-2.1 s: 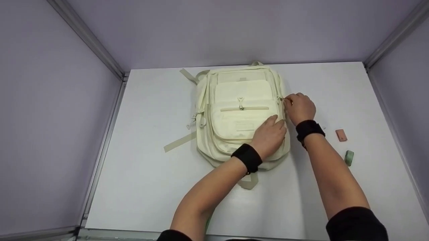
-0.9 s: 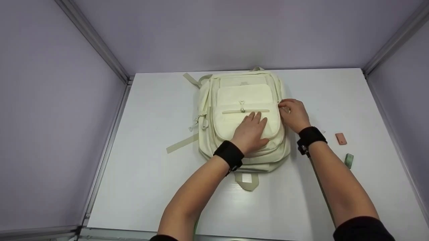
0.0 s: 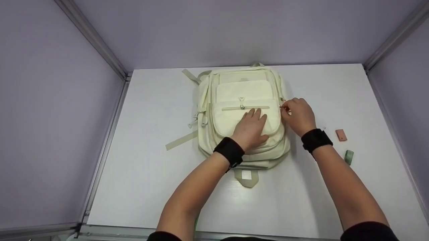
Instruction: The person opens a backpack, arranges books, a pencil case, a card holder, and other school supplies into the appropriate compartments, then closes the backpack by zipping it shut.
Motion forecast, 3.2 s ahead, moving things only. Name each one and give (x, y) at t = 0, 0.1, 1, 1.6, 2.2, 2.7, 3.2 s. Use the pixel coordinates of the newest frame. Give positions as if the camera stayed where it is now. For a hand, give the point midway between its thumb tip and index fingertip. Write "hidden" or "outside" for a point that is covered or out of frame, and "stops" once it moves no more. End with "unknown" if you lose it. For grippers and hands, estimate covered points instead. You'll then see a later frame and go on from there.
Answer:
right hand: (282, 108) (283, 109) (283, 112) (283, 115) (284, 127) (282, 128) (282, 130)

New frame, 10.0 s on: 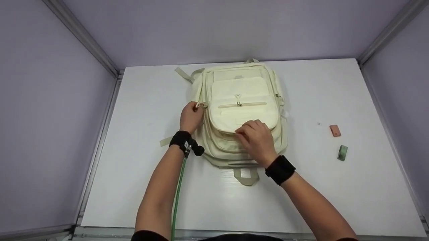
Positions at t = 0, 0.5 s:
left hand: (204, 105) (214, 108)

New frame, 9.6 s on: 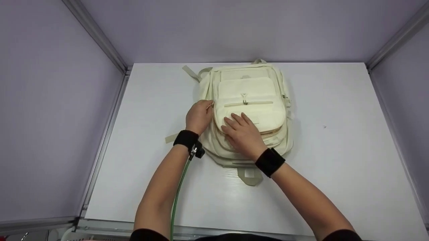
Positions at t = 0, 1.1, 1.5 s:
left hand: (214, 103) (214, 107) (213, 113)

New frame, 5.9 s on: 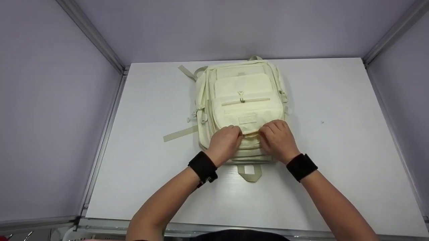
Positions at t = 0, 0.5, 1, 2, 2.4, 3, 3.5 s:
left hand: (242, 136) (241, 135) (238, 132) (238, 130) (261, 127) stops
right hand: (259, 132) (244, 135) (247, 134) (273, 128) (274, 128) (274, 128) (282, 123)

